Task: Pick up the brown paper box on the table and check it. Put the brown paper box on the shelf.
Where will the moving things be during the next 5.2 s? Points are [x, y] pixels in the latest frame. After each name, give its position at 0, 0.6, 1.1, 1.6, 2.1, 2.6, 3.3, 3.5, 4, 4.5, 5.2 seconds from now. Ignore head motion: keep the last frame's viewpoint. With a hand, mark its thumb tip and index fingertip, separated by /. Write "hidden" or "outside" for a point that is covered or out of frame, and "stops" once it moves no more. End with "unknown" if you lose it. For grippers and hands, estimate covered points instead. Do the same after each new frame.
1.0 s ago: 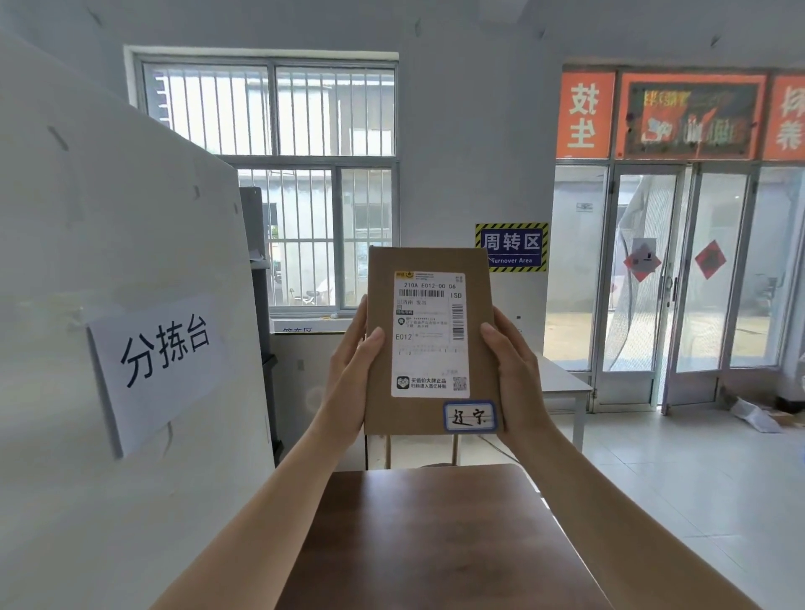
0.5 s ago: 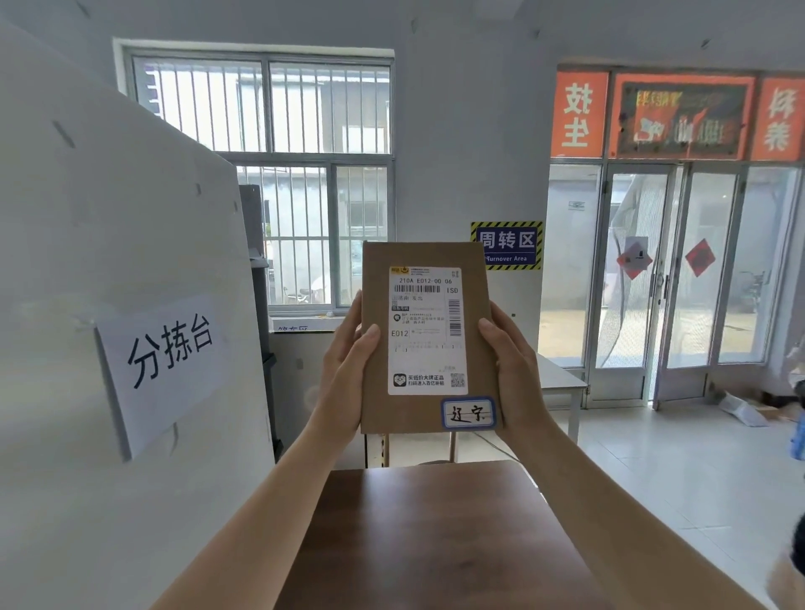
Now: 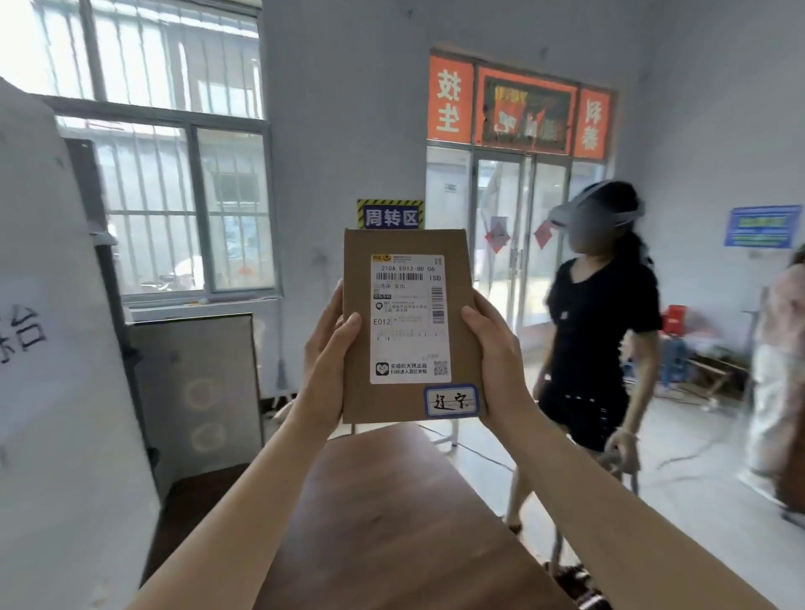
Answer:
brown cardboard box with shipping label: [410, 326] outside hidden hidden hidden hidden hidden hidden hidden hidden hidden
left hand: [361, 318]/[361, 281] outside unknown
right hand: [457, 311]/[452, 289] outside unknown

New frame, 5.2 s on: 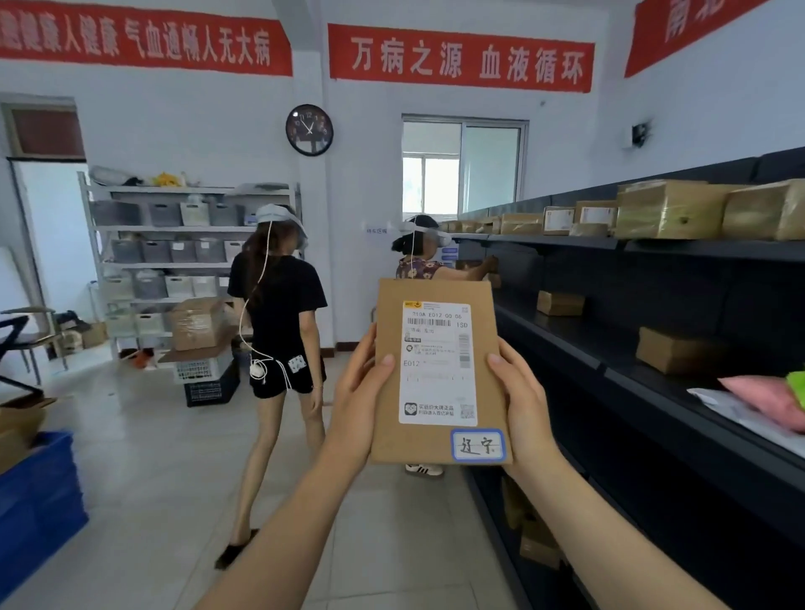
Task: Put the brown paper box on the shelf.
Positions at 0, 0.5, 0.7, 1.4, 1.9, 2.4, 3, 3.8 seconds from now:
brown cardboard box with shipping label: [438, 371] [519, 328] [559, 326] [580, 382] [601, 517] [662, 571] [795, 598] outside
left hand: [393, 359]/[386, 325] [486, 316]/[484, 294] [529, 310]/[533, 293] [557, 353]/[587, 342] [585, 474]/[613, 468] [639, 515]/[665, 513] [766, 538]/[790, 545] outside
right hand: [483, 356]/[485, 336] [553, 319]/[558, 310] [594, 319]/[605, 310] [612, 387]/[626, 377] [641, 536]/[667, 541] [723, 598]/outside outside outside

